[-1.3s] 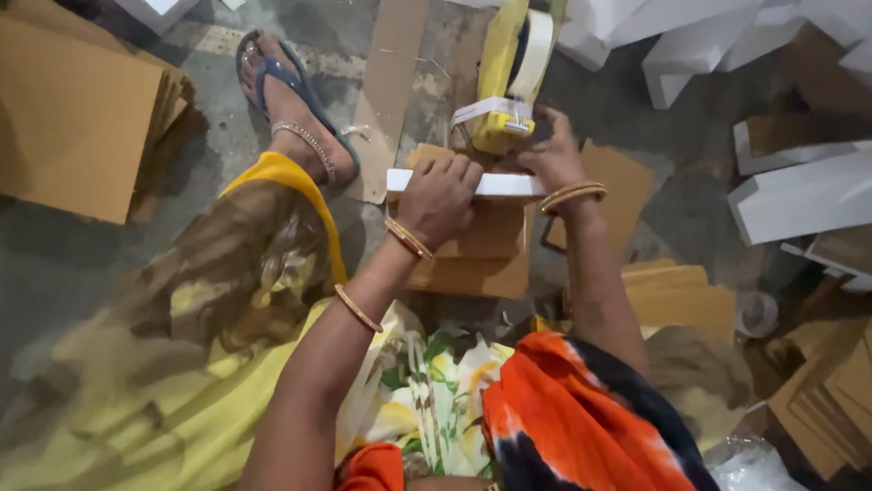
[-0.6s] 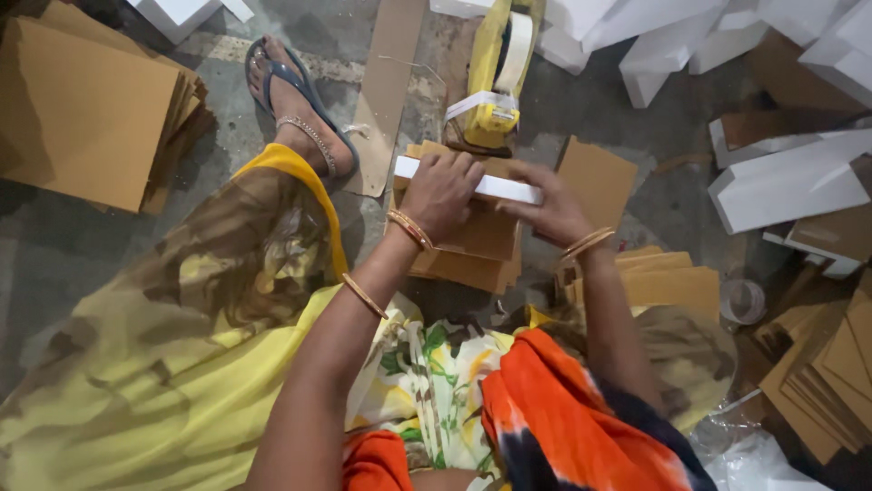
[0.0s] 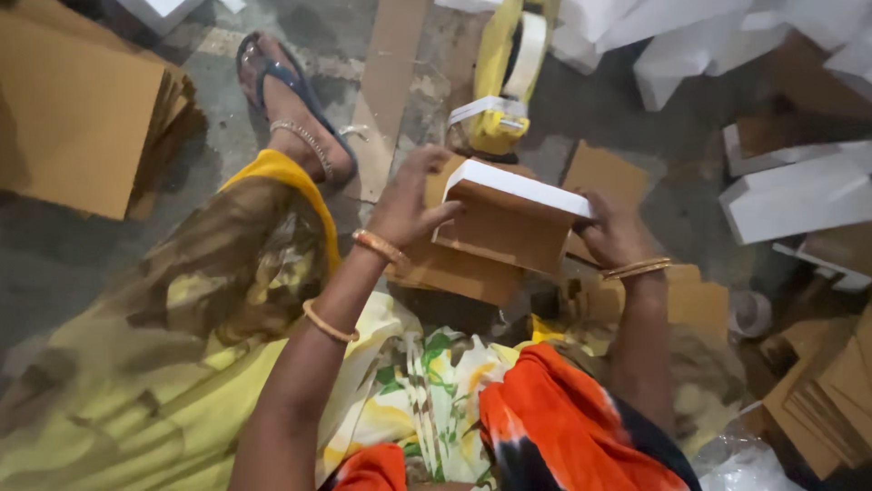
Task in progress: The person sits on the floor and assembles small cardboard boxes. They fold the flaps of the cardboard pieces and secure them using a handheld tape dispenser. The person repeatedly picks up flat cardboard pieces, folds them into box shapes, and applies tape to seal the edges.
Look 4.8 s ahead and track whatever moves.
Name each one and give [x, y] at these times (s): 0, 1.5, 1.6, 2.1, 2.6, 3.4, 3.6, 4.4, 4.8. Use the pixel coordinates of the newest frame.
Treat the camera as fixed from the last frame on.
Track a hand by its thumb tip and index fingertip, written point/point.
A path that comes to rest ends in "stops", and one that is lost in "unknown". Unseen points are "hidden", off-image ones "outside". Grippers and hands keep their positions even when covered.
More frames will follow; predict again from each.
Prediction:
white foam corner piece lined with brown cardboard: [510, 214] [524, 206] [525, 206] [521, 224] [522, 216] [520, 241] [519, 237] [564, 181] [440, 202]
left hand: [455, 204]/[444, 160] [493, 187]/[478, 166] [489, 189]/[478, 165] [468, 202]/[482, 169] [458, 194]/[473, 153] [476, 224]/[486, 189] [481, 223]/[493, 193] [504, 221]/[484, 166] [445, 181]/[457, 154]
right hand: [578, 219]/[571, 193] [481, 211]/[479, 201] [486, 217]/[486, 205] [503, 156]/[515, 109] [499, 150]/[517, 96] [491, 188]/[486, 164] [489, 184]/[478, 161] [564, 220]/[582, 203] [547, 184]/[549, 166]

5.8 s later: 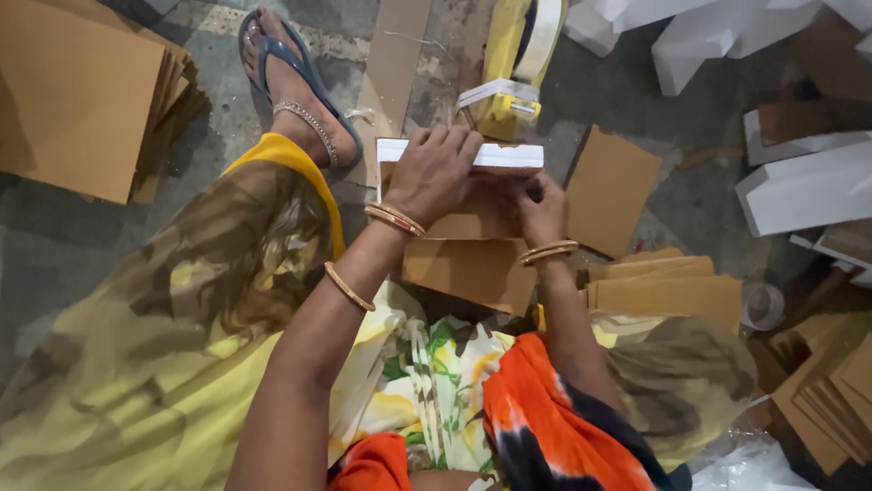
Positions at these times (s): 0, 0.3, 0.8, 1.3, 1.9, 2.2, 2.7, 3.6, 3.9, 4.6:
white foam corner piece lined with brown cardboard: [458, 187] [462, 187] [464, 188] [472, 217] [518, 211] [522, 216] [544, 204] [547, 204] [549, 203] [536, 234]
left hand: [478, 171]/[474, 142] [470, 167]/[477, 143] [469, 167]/[483, 141] [477, 204]/[495, 178] [461, 190]/[478, 164] [461, 189]/[478, 162] [479, 173]/[496, 148] [488, 186]/[498, 158] [480, 186]/[496, 154] [481, 216]/[486, 179]
right hand: [517, 188]/[520, 191] [528, 182]/[539, 151] [527, 134]/[545, 90] [529, 190]/[527, 155] [573, 222]/[586, 197] [600, 142]/[587, 122] [516, 189]/[516, 184] [532, 184]/[541, 173] [523, 129]/[542, 86] [510, 177]/[521, 122]

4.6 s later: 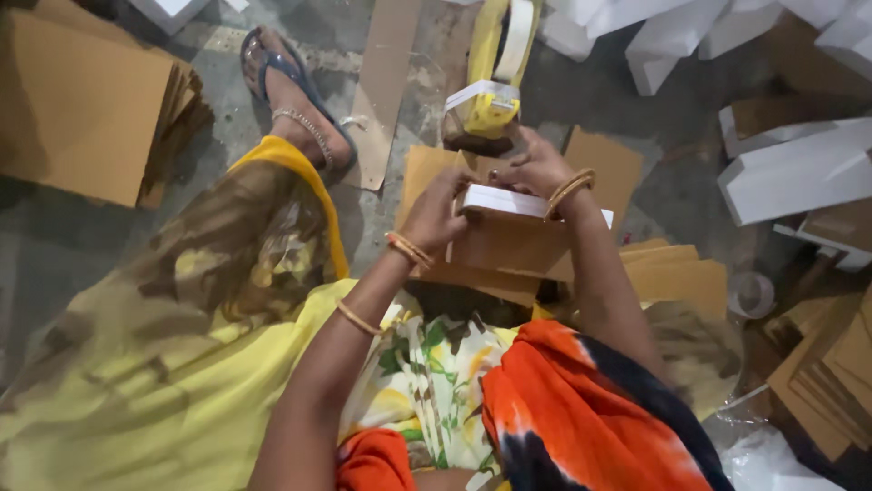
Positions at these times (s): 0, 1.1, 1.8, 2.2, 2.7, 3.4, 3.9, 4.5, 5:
white foam corner piece lined with brown cardboard: [525, 229] [573, 187] hidden hidden hidden hidden hidden hidden hidden
white foam corner piece: hidden hidden hidden outside [637, 113] [512, 243] [497, 241] [483, 242] [477, 230]
left hand: [471, 214]/[474, 178] [482, 215]/[472, 166] [475, 237]/[470, 182] [479, 233]/[474, 179] [472, 224]/[472, 182] [538, 180]/[531, 174] [515, 187]/[516, 177] [501, 232]/[514, 204] [502, 222]/[521, 184]
right hand: [497, 176]/[505, 123] [624, 212]/[638, 175] [608, 16]/outside outside [620, 225]/[651, 189] [543, 316]/[543, 266] [526, 317]/[536, 267] [518, 299]/[540, 252] [520, 235]/[552, 172]

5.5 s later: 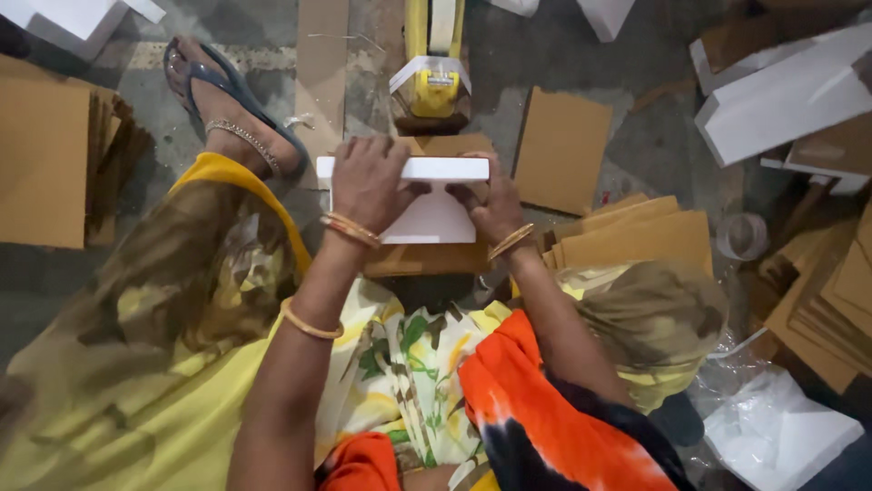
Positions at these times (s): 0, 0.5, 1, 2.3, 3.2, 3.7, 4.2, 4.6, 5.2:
white foam corner piece: [406, 195] [402, 200] [405, 198] [407, 179] [404, 172] [410, 175] [408, 169] [403, 159] [395, 150]
small brown cardboard sheet: [561, 150] [561, 150] [565, 145] [471, 232] [406, 208] [413, 211] [410, 202] [405, 193] [402, 181]
left hand: [426, 189]/[409, 151] [442, 192]/[423, 162] [447, 190]/[426, 160] [442, 171]/[428, 148] [422, 189]/[430, 140] [409, 182]/[424, 148] [418, 166]/[421, 141] [413, 158]/[413, 137] [408, 146]/[411, 127]
right hand: [448, 186]/[467, 153] [493, 167]/[491, 133] [543, 152]/[560, 144] [542, 229]/[528, 210] [414, 187]/[417, 170] [417, 252]/[411, 205] [403, 244]/[405, 202] [410, 235]/[402, 191] [481, 72]/[475, 72]

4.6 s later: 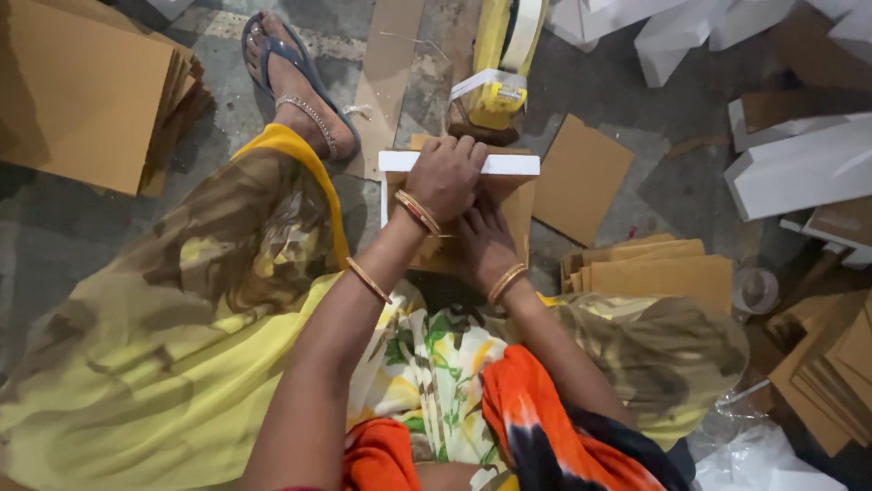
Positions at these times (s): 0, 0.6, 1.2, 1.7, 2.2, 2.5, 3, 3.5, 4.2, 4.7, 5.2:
white foam corner piece: [459, 175] [457, 165] [457, 151] [457, 153] [455, 149] [465, 170] [475, 170] [514, 169] [536, 163] stops
small brown cardboard sheet: [455, 207] [457, 195] [456, 186] [457, 188] [455, 185] [462, 203] [462, 207] [501, 205] [522, 196] [527, 196] [522, 201]
left hand: [471, 175]/[476, 155] [469, 163]/[477, 145] [470, 158]/[475, 134] [473, 155]/[476, 135] [472, 155]/[476, 138] [480, 169]/[484, 155] [482, 185]/[494, 164] [462, 162]/[477, 148] [496, 162]/[499, 140] [498, 167]/[499, 140] [481, 166]/[494, 137]
right hand: [449, 248]/[451, 205] [553, 105]/[547, 105] [515, 178]/[514, 175] [522, 169]/[535, 136] [520, 121]/[525, 81] [525, 152]/[543, 108] [534, 178]/[538, 152] [579, 178]/[563, 144] [496, 182]/[496, 174] [491, 187]/[491, 179] [526, 161]/[532, 140]

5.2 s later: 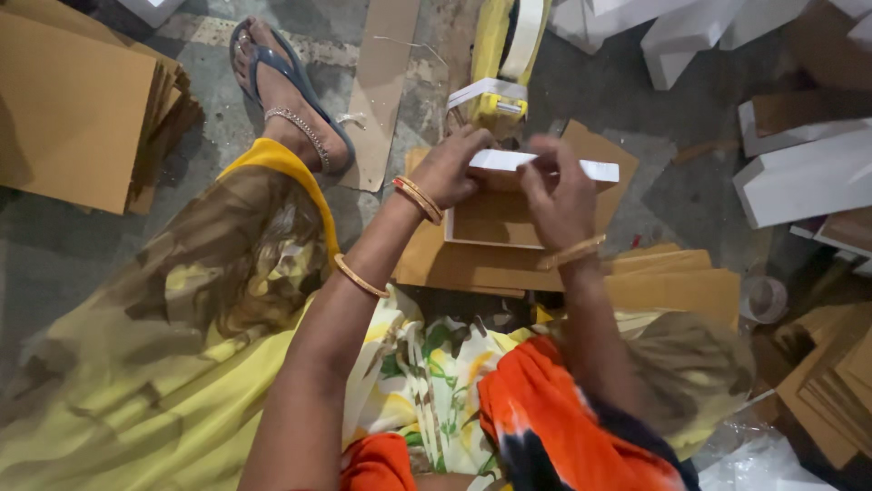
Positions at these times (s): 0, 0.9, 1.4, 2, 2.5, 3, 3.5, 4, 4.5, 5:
white foam corner piece: [538, 172] [534, 194] [533, 185] [533, 190] [541, 194] [526, 147] [447, 180] [456, 177] [439, 157] [442, 155]
small brown cardboard sheet: [519, 211] [515, 227] [514, 221] [514, 222] [519, 227] [536, 187] [460, 214] [456, 212] [440, 197] [442, 196]
left hand: [478, 176]/[491, 147] [466, 195]/[467, 164] [458, 192]/[468, 158] [497, 196]/[491, 125] [482, 195]/[471, 136] [511, 196]/[477, 115] [466, 181]/[464, 155] [486, 188]/[485, 155] [458, 165]/[476, 134] [461, 160]/[474, 134]
right hand: [523, 172]/[529, 151] [496, 165]/[530, 88] [512, 145]/[538, 112] [524, 211]/[523, 168] [536, 208]/[540, 170] [531, 211]/[533, 187] [484, 231]/[482, 240] [518, 200]/[545, 146] [518, 190]/[518, 143] [525, 92]/[522, 97]

